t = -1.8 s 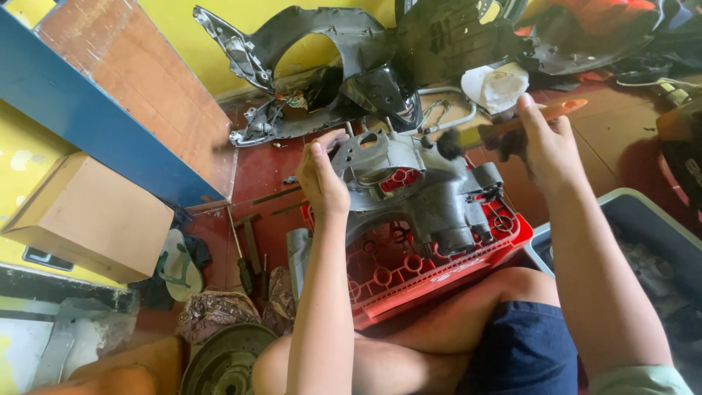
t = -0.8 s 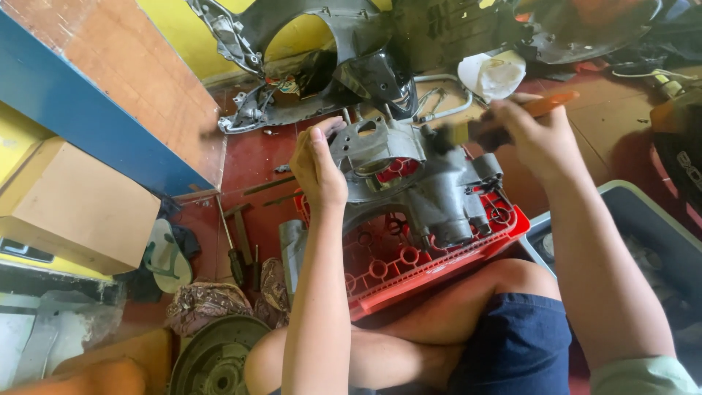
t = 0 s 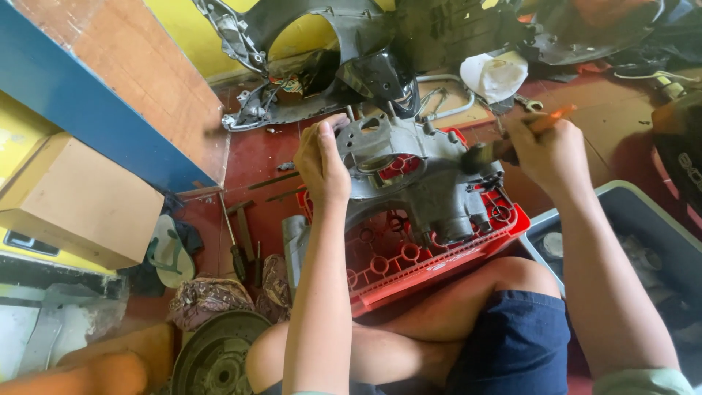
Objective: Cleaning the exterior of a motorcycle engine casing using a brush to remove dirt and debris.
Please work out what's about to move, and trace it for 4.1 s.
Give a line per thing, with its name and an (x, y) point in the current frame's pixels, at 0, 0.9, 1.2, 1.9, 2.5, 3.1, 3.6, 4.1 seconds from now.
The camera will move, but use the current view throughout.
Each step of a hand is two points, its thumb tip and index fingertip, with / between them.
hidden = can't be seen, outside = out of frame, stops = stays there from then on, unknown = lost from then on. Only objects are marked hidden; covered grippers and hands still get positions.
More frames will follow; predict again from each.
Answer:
orange-handled paintbrush: (516, 139) (504, 203) (503, 232) (481, 287) (455, 292) (481, 285) (468, 291) (457, 294)
left hand: (325, 128)/(344, 118) (435, 246)/(421, 225) (442, 255)/(418, 214) (436, 255)/(413, 217) (423, 252)/(431, 254) (412, 243)/(432, 242) (409, 249)/(426, 245) (411, 247)/(432, 241)
right hand: (515, 128)/(508, 136) (491, 197)/(502, 217) (491, 228)/(490, 229) (473, 297)/(477, 289) (463, 321)/(445, 295) (474, 297)/(472, 283) (463, 302)/(461, 286) (477, 340)/(446, 300)

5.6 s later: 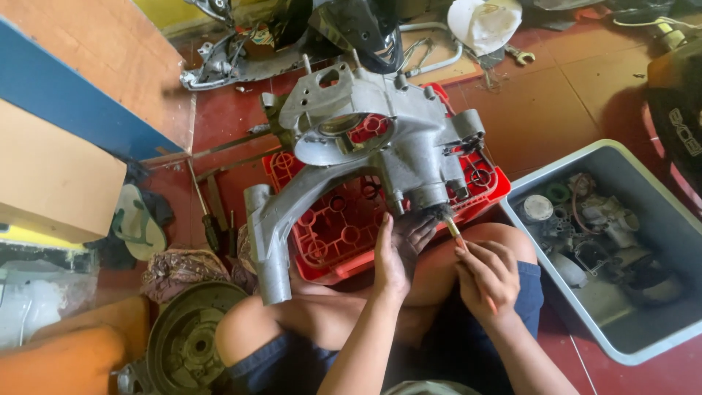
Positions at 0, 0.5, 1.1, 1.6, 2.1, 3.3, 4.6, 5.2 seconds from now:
orange-handled paintbrush: (464, 251) (462, 249) (468, 249) (455, 245) (438, 245) (449, 263) (417, 273) (275, 357)
left hand: (386, 214)/(419, 209) (386, 217)/(417, 212) (385, 219)/(421, 211) (375, 221)/(412, 213) (384, 216)/(422, 213) (388, 237)/(398, 237) (344, 257)/(360, 231) outside/(219, 386)
right hand: (454, 263)/(455, 249) (455, 262)/(457, 249) (459, 261)/(462, 247) (450, 253)/(445, 245) (436, 246)/(431, 240) (451, 267)/(444, 258) (437, 277)/(420, 263) (293, 333)/(280, 339)

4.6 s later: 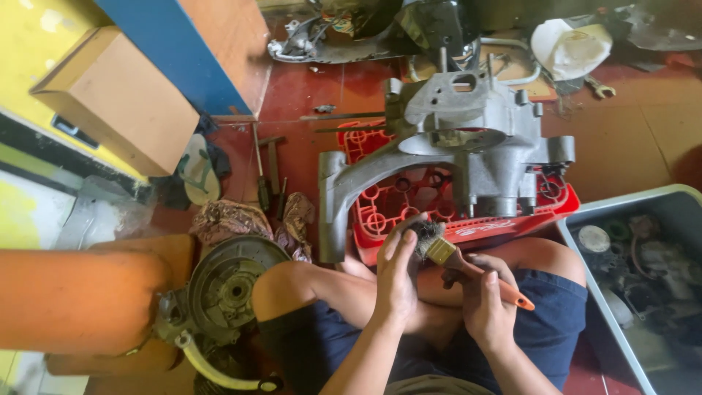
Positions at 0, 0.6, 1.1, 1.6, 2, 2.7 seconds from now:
orange-handled paintbrush: (469, 268) (322, 315) (239, 338) (252, 237) (287, 207) (287, 188)
left hand: (411, 235)/(426, 216) (276, 350)/(267, 328) (205, 379)/(195, 373) (216, 220)/(205, 220) (288, 209)/(285, 206) (279, 191)/(277, 191)
right hand: (491, 275)/(474, 260) (339, 298)/(326, 301) (249, 310)/(249, 316) (264, 249)/(268, 241) (283, 219)/(295, 219) (294, 209)/(296, 205)

